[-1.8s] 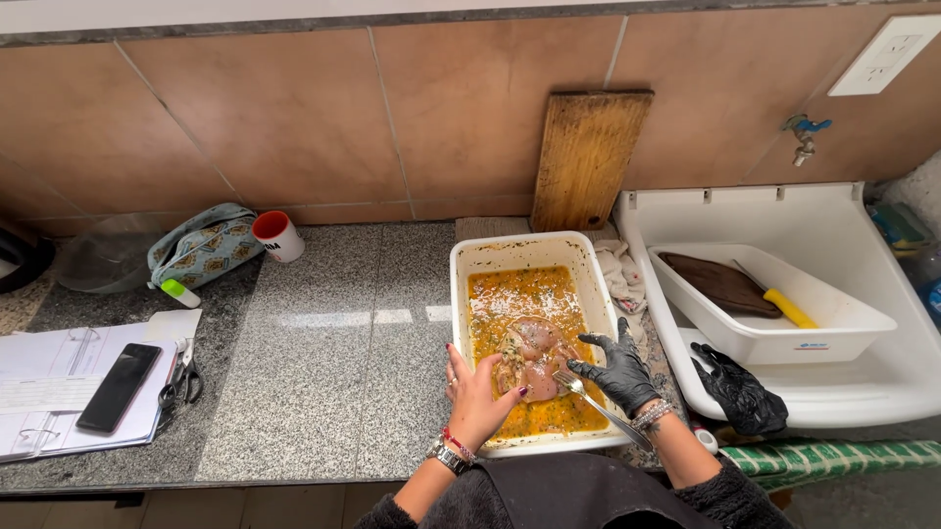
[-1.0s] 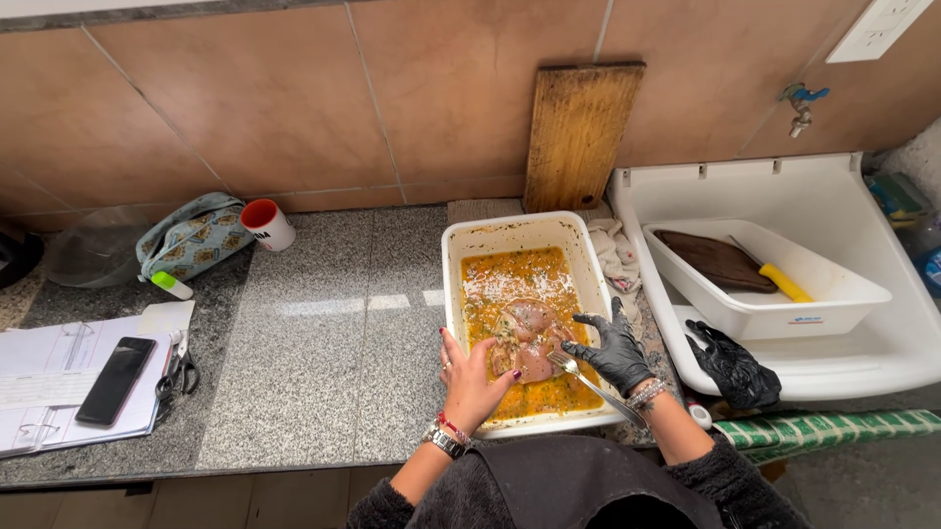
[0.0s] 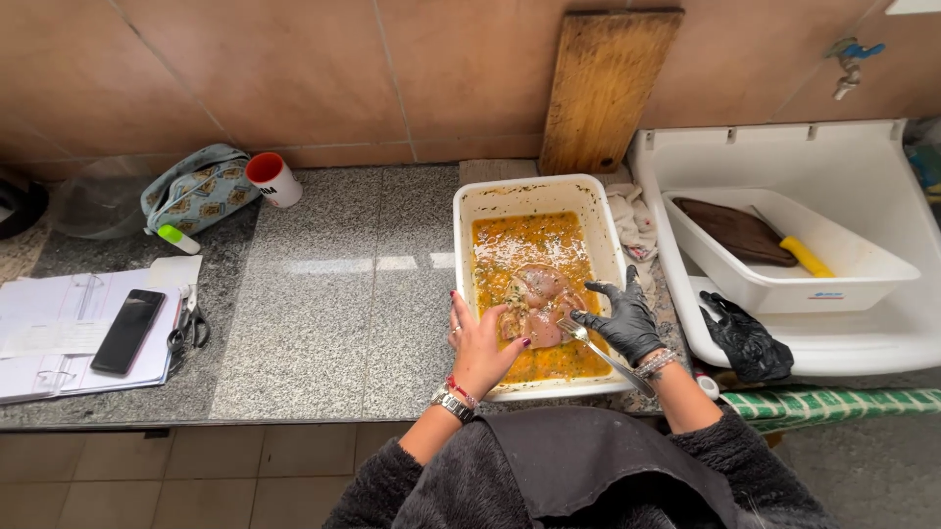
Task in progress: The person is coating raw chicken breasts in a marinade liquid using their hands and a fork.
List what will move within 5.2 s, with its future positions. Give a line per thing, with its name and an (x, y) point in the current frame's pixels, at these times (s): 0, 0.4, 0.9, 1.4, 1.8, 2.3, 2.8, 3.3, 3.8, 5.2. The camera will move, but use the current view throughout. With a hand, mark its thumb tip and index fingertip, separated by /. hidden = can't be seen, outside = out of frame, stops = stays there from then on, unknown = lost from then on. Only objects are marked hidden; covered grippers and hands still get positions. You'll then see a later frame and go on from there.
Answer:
metal fork: (606, 357) (606, 357) (606, 357) (594, 342) (598, 279) (590, 191) (502, 180) (486, 222) (467, 271) hidden
left hand: (530, 337)/(507, 305) (526, 336)/(504, 301) (527, 337)/(499, 297) (523, 336)/(486, 287) (492, 315)/(462, 279) (465, 312)/(445, 281) (471, 308)/(452, 274) (488, 311)/(450, 279) (499, 312)/(441, 277) (461, 319)/(462, 298)
right hand: (571, 315)/(586, 283) (571, 313)/(585, 281) (569, 313)/(584, 279) (601, 356)/(607, 342) (621, 289)/(616, 290) (570, 201)/(584, 197) (485, 162)/(498, 159) (488, 160)/(492, 167) (480, 241)/(487, 255) (501, 300)/(515, 315)

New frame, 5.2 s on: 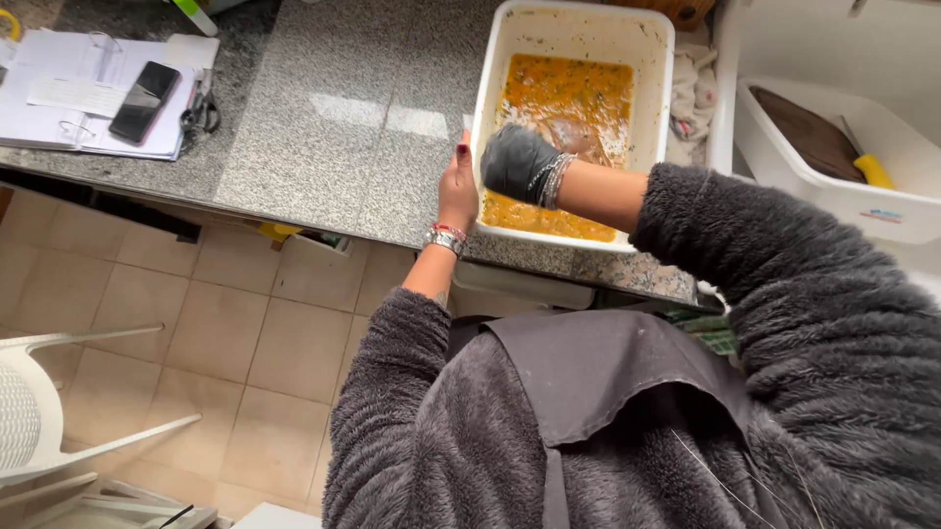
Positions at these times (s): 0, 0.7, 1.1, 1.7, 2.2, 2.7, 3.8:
white plastic tub of marinade: (570, 126) (570, 122) (575, 124) (574, 115) (574, 115) (570, 93) (575, 86)
metal fork: hidden hidden hidden hidden (619, 146) (605, 99) (578, 46)
raw chicken breast: (573, 144) (573, 144) (573, 144) (550, 122) (549, 174) (550, 134) (550, 134)
left hand: (464, 142)/(472, 130) (470, 144)/(470, 130) (478, 144)/(473, 129) (481, 138)/(474, 123) (493, 167)/(482, 152) (515, 172)/(507, 168) (520, 179)/(514, 184)
right hand: (516, 148)/(526, 167) (635, 172)/(642, 180) (622, 153)/(626, 165) (614, 111)/(618, 126) (639, 139)/(645, 156) (615, 119)/(621, 110) (569, 67)/(569, 66)

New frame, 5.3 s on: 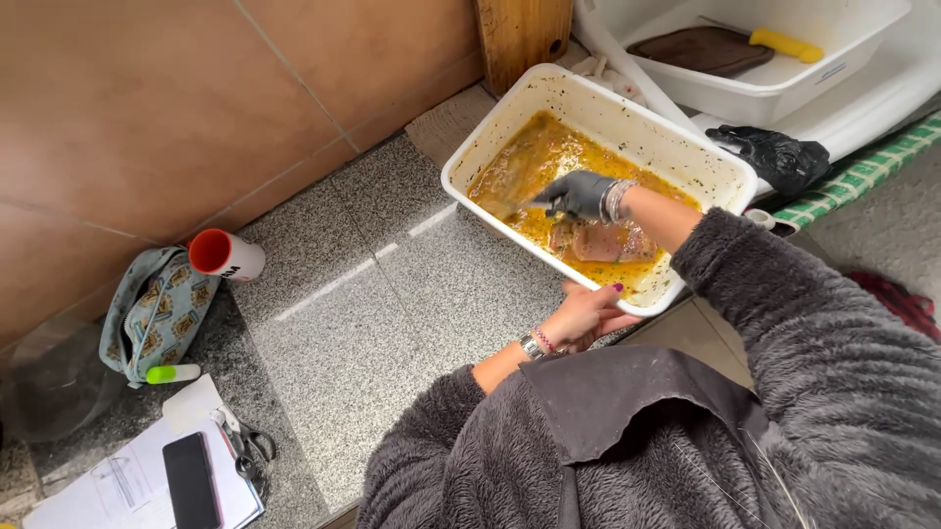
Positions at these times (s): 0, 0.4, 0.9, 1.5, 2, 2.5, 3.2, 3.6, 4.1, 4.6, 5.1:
white plastic tub of marinade: (594, 188) (593, 186) (585, 186) (597, 211) (621, 220) (618, 222) (631, 218) (623, 219) (620, 214) stops
metal fork: (529, 206) (543, 182) (567, 170) (601, 155) (600, 177) (620, 183) (605, 205) (651, 198) (670, 254) (637, 257) hidden
raw chicken breast: (603, 237) (603, 237) (603, 237) (603, 237) (603, 237) (603, 237) (603, 237) (596, 257) (611, 280) (593, 280) (578, 275)
left hand: (612, 296)/(596, 294) (608, 295)/(590, 292) (600, 292)/(580, 288) (574, 299)/(561, 310) (585, 313)/(553, 303) (569, 320)/(552, 310) (576, 322)/(562, 313) (574, 324)/(562, 318) stops
right hand: (555, 211)/(542, 198) (567, 201)/(553, 181) (574, 190)/(563, 171) (610, 150)/(608, 151) (606, 177)/(617, 170) (646, 170)/(640, 174) (611, 184)/(614, 191) (670, 173)/(668, 180) (692, 231)/(690, 238) (655, 257)/(654, 257) (633, 265)/(623, 256)

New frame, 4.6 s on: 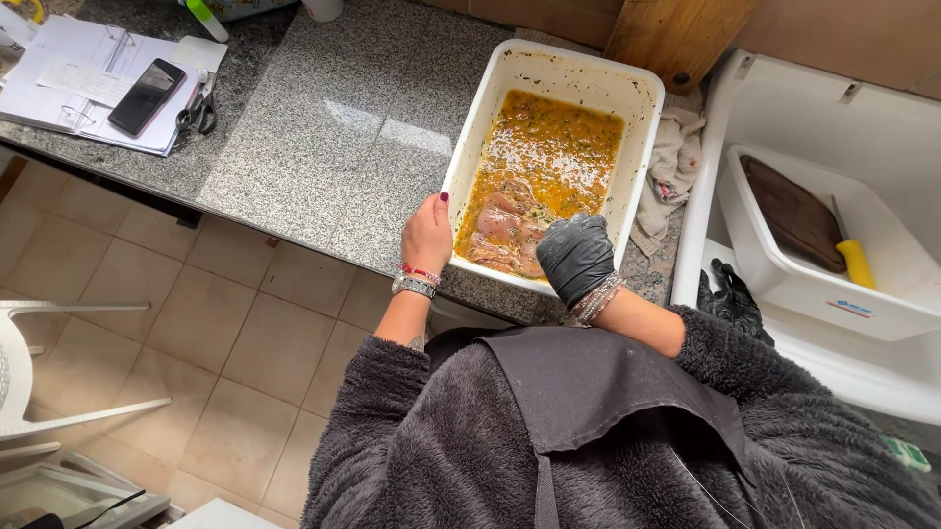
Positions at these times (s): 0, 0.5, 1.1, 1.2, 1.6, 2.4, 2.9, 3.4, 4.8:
white plastic tub of marinade: (551, 168) (550, 167) (545, 171) (544, 171) (541, 183) (543, 182) (540, 182) (539, 182) (556, 179)
metal fork: (544, 229) hidden hidden hidden hidden hidden hidden hidden (579, 156)
raw chicken breast: (509, 232) (507, 229) (508, 231) (505, 232) (502, 233) (501, 233) (501, 234) (500, 233) (544, 202)
left hand: (441, 195)/(449, 202) (440, 196)/(447, 202) (437, 203)/(445, 209) (436, 204)/(444, 209) (438, 208)/(445, 213) (439, 205)/(445, 213) (439, 206)/(444, 215) (438, 204)/(443, 215) (465, 223)/(452, 207)
right hand: (555, 240)/(556, 243) (541, 242)/(545, 235) (558, 230)/(561, 235) (557, 230)/(560, 234) (553, 226)/(556, 227) (546, 227)/(548, 223) (545, 230)/(546, 222) (541, 229)/(541, 219) (613, 177)/(602, 160)

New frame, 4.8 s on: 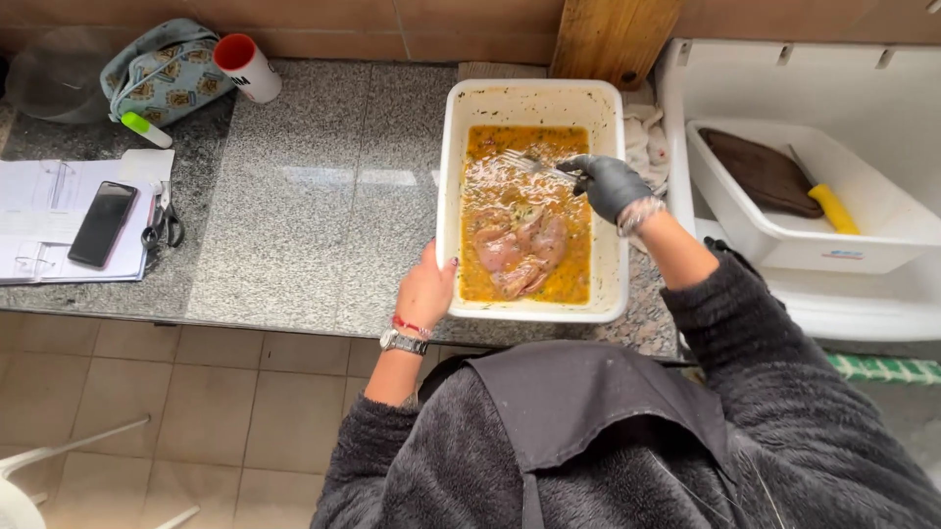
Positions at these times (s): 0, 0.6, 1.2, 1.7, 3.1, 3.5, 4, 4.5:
white plastic tub of marinade: (532, 200) (530, 173) (538, 166) (542, 170) (531, 159) stops
metal fork: (547, 169) (582, 144) (553, 145) (512, 166) (521, 163) (513, 164) (536, 132) (535, 153)
left hand: (453, 262)/(436, 247) (479, 246)/(470, 226) (486, 245)/(474, 223) (492, 248)/(480, 227) (479, 239)/(469, 217) stops
right hand: (585, 183)/(570, 168) (594, 154)/(592, 149) (554, 171)/(553, 155) (528, 186)/(521, 165) (539, 177)/(537, 158) (523, 161)/(528, 168) (545, 155)/(533, 140) (547, 151)/(535, 149)

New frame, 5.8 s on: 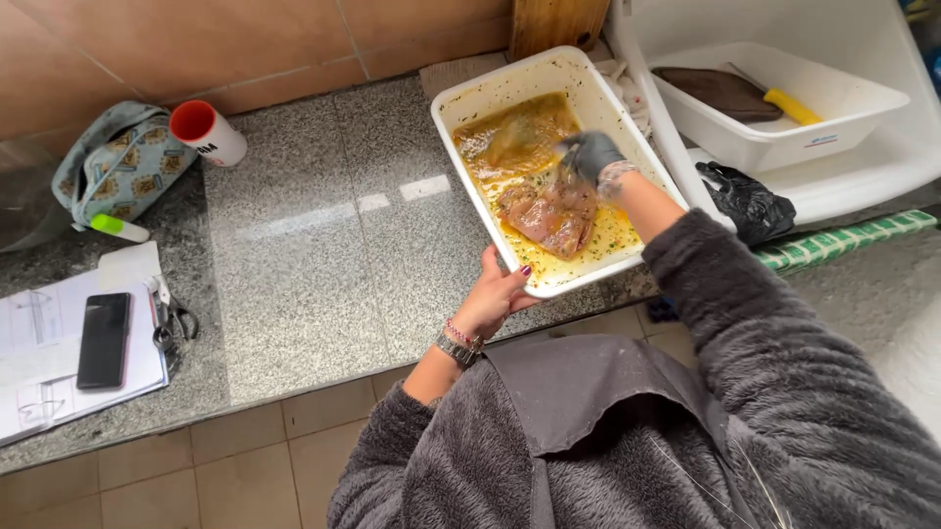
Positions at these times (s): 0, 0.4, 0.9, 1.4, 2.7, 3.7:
metal fork: (551, 147) (564, 146) (581, 145) (547, 168) hidden (577, 125)
right hand: (571, 154)/(559, 144) (585, 168)/(580, 162) (575, 145)/(574, 146) (560, 168)/(555, 162) (575, 152)/(577, 152) (591, 124)/(593, 125)

